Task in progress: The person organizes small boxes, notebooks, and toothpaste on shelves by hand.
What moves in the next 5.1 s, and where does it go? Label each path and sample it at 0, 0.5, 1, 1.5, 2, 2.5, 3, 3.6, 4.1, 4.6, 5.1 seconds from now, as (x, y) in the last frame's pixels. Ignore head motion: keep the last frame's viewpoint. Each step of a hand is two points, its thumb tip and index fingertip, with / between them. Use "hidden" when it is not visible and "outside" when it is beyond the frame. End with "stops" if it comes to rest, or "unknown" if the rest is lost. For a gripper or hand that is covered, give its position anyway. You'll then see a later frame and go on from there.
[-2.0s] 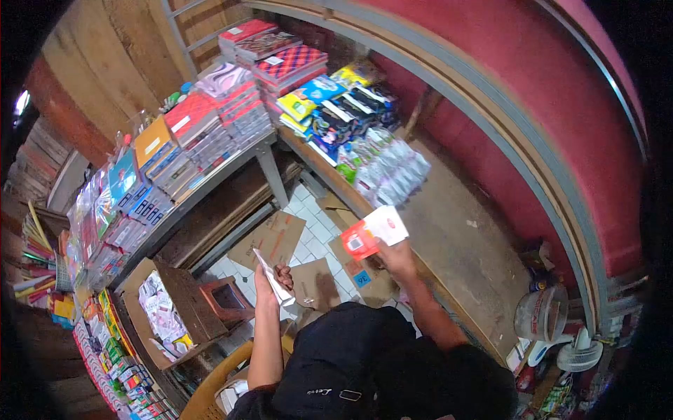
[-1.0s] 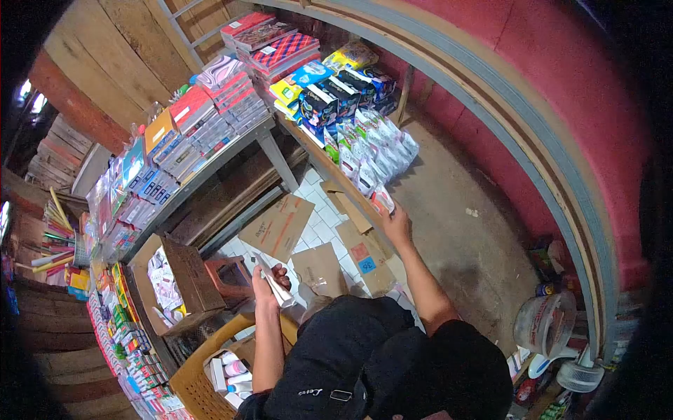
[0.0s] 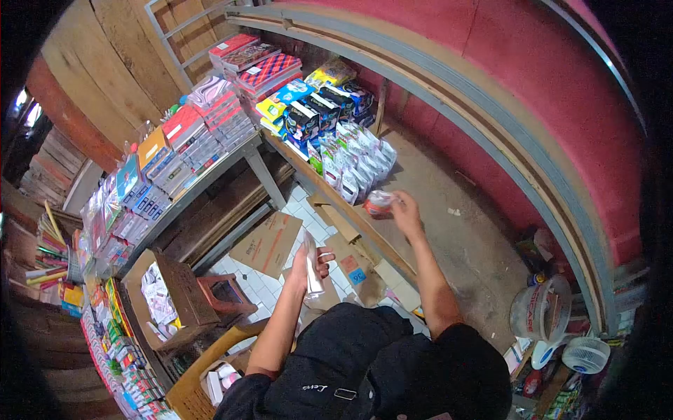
red and white refill pouch: (380, 204) (403, 227) (393, 205) (379, 199) (365, 204) stops
green and white refill pouch: (312, 266) (364, 257) (360, 249) (307, 260) (321, 251) (357, 233) (402, 222) (375, 196) stops
left hand: (307, 240)/(328, 250) (372, 240)/(387, 249) (366, 225)/(377, 227) (295, 243)/(314, 241) (306, 226)/(324, 228) (343, 212)/(350, 217) (361, 236)/(362, 236) (376, 229)/(370, 211) (351, 246)/(347, 233) (273, 305)/(269, 303) (175, 322)/(175, 323)
right hand: (394, 200)/(391, 199) (418, 198)/(410, 206) (397, 212)/(393, 206) (381, 206)/(381, 205) (367, 212)/(369, 211) (383, 224)/(376, 221) (410, 226)/(407, 230) (381, 205)/(384, 214) (377, 213)/(379, 208) (352, 258)/(361, 258) (244, 280)/(243, 270)

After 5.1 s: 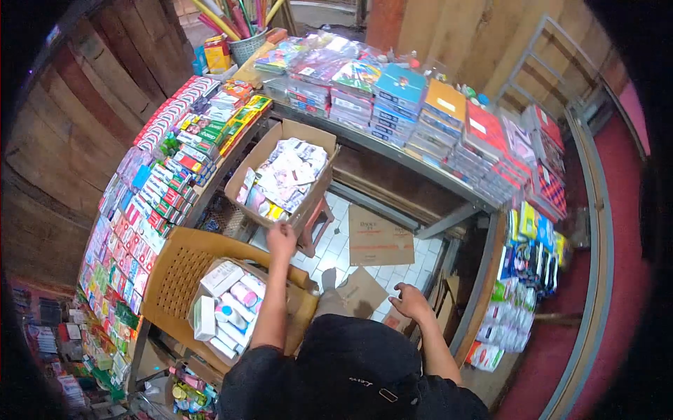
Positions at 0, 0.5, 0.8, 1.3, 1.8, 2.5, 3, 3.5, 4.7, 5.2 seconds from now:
pink and white refill pouch: hidden (283, 171) (293, 167) (356, 186) (377, 195) (474, 314) (487, 396) (501, 362) stops
pink and white refill pouch: hidden hidden hidden hidden (260, 180) (441, 283) (457, 333) (441, 339) (491, 390) (496, 389)
left hand: (290, 227)/(286, 224) (282, 179)/(277, 180) (295, 178)/(292, 178) (300, 189)/(288, 185) (271, 172)/(268, 167) (432, 267)/(440, 272) (456, 321)/(457, 319) (435, 328)/(438, 326) (490, 379)/(486, 381) (471, 387)/(472, 377)
right hand: (392, 299)/(398, 289) (364, 243)/(367, 234) (351, 206)/(346, 216) (368, 184)/(362, 184) (393, 201)/(388, 198) (477, 322)/(476, 312) (481, 400)/(480, 395) (498, 363)/(494, 358) (486, 400)/(488, 391) (491, 395)/(488, 392)

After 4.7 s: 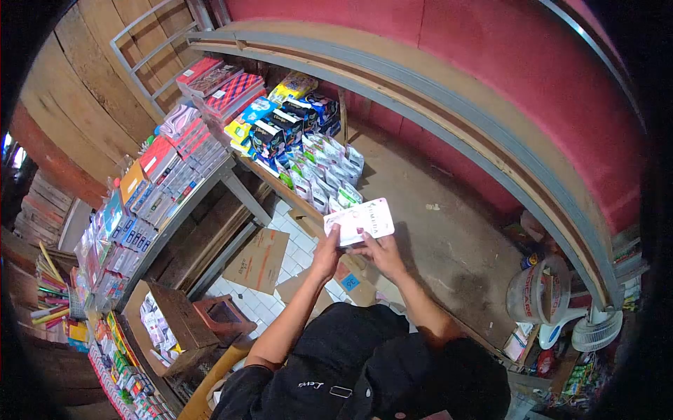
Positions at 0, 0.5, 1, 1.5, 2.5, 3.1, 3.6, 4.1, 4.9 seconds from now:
pink and white refill pouch: (359, 222) (389, 200) (361, 189) (360, 190) hidden hidden hidden hidden (360, 189)
pink and white Fumeda pouch: hidden hidden hidden hidden hidden (141, 326) (152, 316) (159, 302) (244, 270)
pink and white Fumeda pouch: hidden hidden hidden hidden hidden hidden (149, 359) (140, 358) (225, 283)
left hand: (334, 225)/(348, 225) (354, 243)/(350, 235) (352, 234)/(349, 208) (338, 243)/(328, 217) (161, 346)/(160, 350) (149, 329)/(148, 332) (150, 348)/(151, 353) (138, 360)/(140, 358) (217, 272)/(230, 268)
right hand: (367, 232)/(361, 224) (393, 209)/(392, 210) (366, 198)/(369, 200) (366, 207)/(368, 203) (203, 299)/(201, 290) (175, 306)/(176, 300) (149, 315)/(156, 318) (156, 302)/(162, 303) (243, 261)/(243, 269)

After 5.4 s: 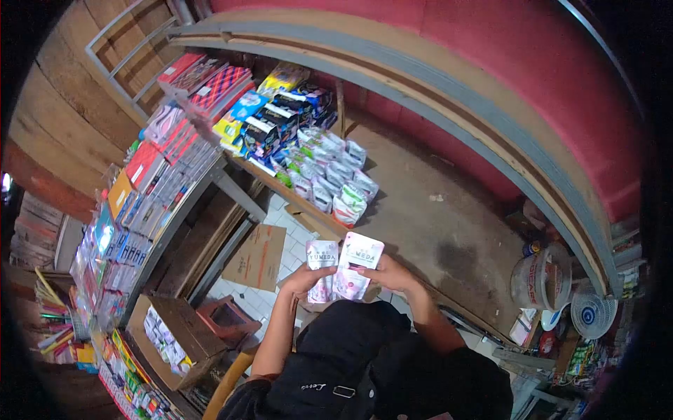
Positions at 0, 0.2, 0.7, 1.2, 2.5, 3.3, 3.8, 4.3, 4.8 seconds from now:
pink and white Fumeda pouch: (356, 267) (392, 228) (373, 175) (370, 181) (373, 181) (373, 181) hidden hidden hidden
pink and white Fumeda pouch: (322, 271) (309, 263) (271, 283) (275, 278) (356, 242) (407, 184) (375, 170) stops
left hand: (334, 269)/(336, 260) (316, 258)/(322, 254) (271, 276)/(282, 273) (274, 268)/(286, 266) (366, 233)/(374, 240) (367, 248)/(366, 242) (318, 269)/(320, 265) (288, 290)/(292, 290) (272, 297)/(276, 296)
right hand: (359, 273)/(354, 260) (393, 234)/(390, 224) (376, 182)/(381, 187) (375, 189)/(373, 182) (371, 219)/(359, 224) (413, 189)/(407, 193) (379, 176)/(381, 180) (379, 181)/(383, 183) (386, 195)/(385, 185)

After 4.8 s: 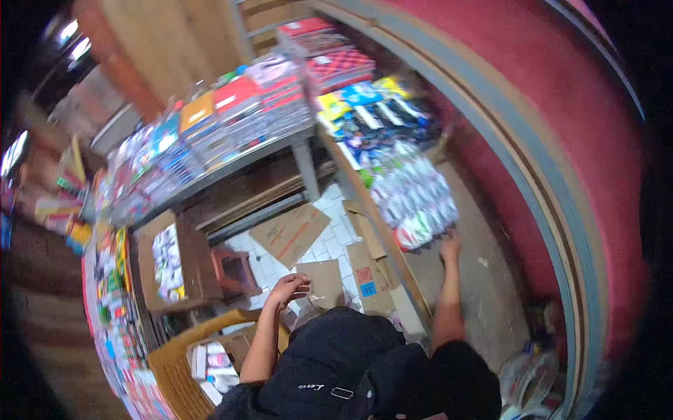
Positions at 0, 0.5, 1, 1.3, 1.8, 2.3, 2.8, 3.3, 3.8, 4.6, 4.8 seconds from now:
purple and white Fumeda pouch: hidden hidden hidden (161, 259) (164, 244) (173, 214) (198, 198) (266, 193) (389, 252) (444, 149) (432, 144)
purple and white Fumeda pouch: hidden hidden hidden hidden hidden (156, 233) (164, 212) (238, 192) (317, 234) (353, 208) (350, 211)
left hand: (304, 278)/(307, 279) (229, 275)/(233, 274) (166, 260)/(170, 265) (160, 255)/(165, 265) (161, 261)/(164, 266) (159, 231)/(151, 234) (150, 224)/(153, 220) (227, 202)/(227, 200) (294, 225)/(302, 224) (342, 203)/(356, 204) (336, 209)/(350, 210)
right hand: (446, 238)/(449, 228) (328, 206)/(334, 214) (202, 243)/(204, 233) (189, 244)/(193, 236) (163, 239)/(167, 246) (171, 211)/(175, 212) (196, 195)/(199, 196) (263, 188)/(264, 184) (397, 245)/(387, 245) (449, 149)/(452, 150) (435, 143)/(440, 147)

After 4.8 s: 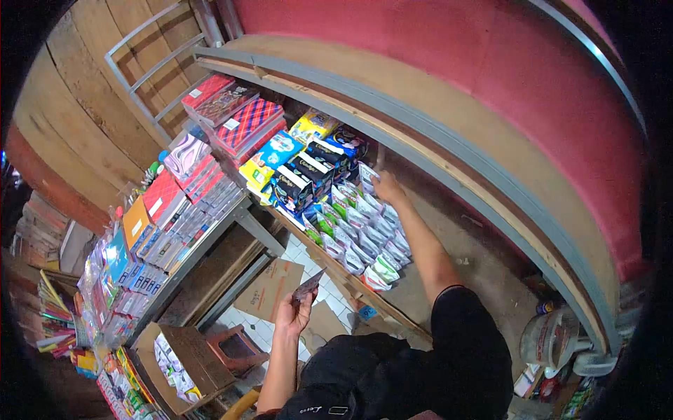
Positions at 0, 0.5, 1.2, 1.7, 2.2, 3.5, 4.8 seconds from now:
purple and white Fumeda pouch: (308, 286) (305, 289) (361, 252) (405, 212) (389, 190) hidden hidden
left hand: (294, 289)/(308, 285) (292, 292)/(305, 288) (340, 252)/(355, 252) (353, 236)/(359, 239) (298, 287)/(304, 286) (252, 329)/(258, 327) (167, 370)/(156, 364)
right hand: (370, 176)/(378, 176) (364, 186)/(367, 184) (374, 249)/(366, 239) (427, 204)/(419, 208) (394, 187)/(395, 190) (277, 328)/(272, 319) (199, 373)/(195, 364)

